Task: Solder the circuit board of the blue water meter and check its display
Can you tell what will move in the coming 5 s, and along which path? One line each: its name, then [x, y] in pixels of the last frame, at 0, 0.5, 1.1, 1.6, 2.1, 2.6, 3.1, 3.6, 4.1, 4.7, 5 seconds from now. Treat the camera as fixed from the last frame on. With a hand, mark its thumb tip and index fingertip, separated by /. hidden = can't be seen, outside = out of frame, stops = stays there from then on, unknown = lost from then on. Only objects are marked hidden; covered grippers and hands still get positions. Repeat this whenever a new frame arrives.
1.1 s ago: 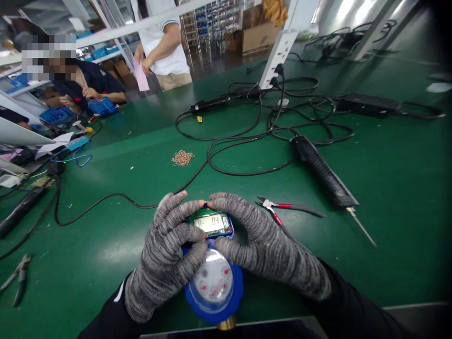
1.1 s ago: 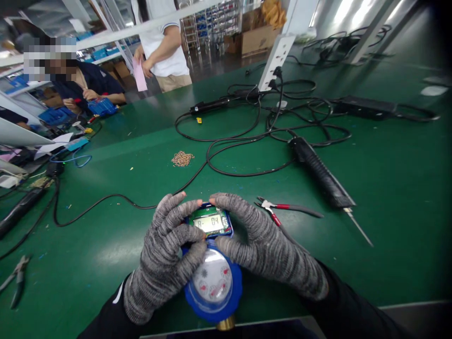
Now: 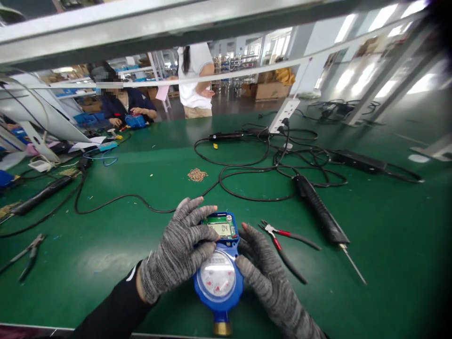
blue water meter: [219, 266] [207, 255] [206, 253] [205, 250] [204, 251] [206, 249] [206, 250] [206, 248] [206, 248] [197, 266] [170, 257]
left hand: [211, 239]/[217, 238] [212, 227]/[218, 226] [207, 225]/[212, 226] [209, 228]/[210, 222] [202, 224]/[202, 223] [201, 223]/[201, 223] [203, 223]/[203, 220] [202, 224]/[202, 219] [195, 228]/[187, 207] [190, 271]/[191, 231] [155, 264]/[164, 243]
right hand: [240, 252]/[243, 223] [221, 252]/[228, 217] [222, 248]/[225, 213] [222, 245]/[223, 213] [219, 246]/[221, 213] [220, 246]/[223, 212] [221, 247]/[223, 212] [222, 246]/[223, 212] [222, 240]/[227, 212] [207, 258]/[223, 213] [178, 239]/[196, 210]

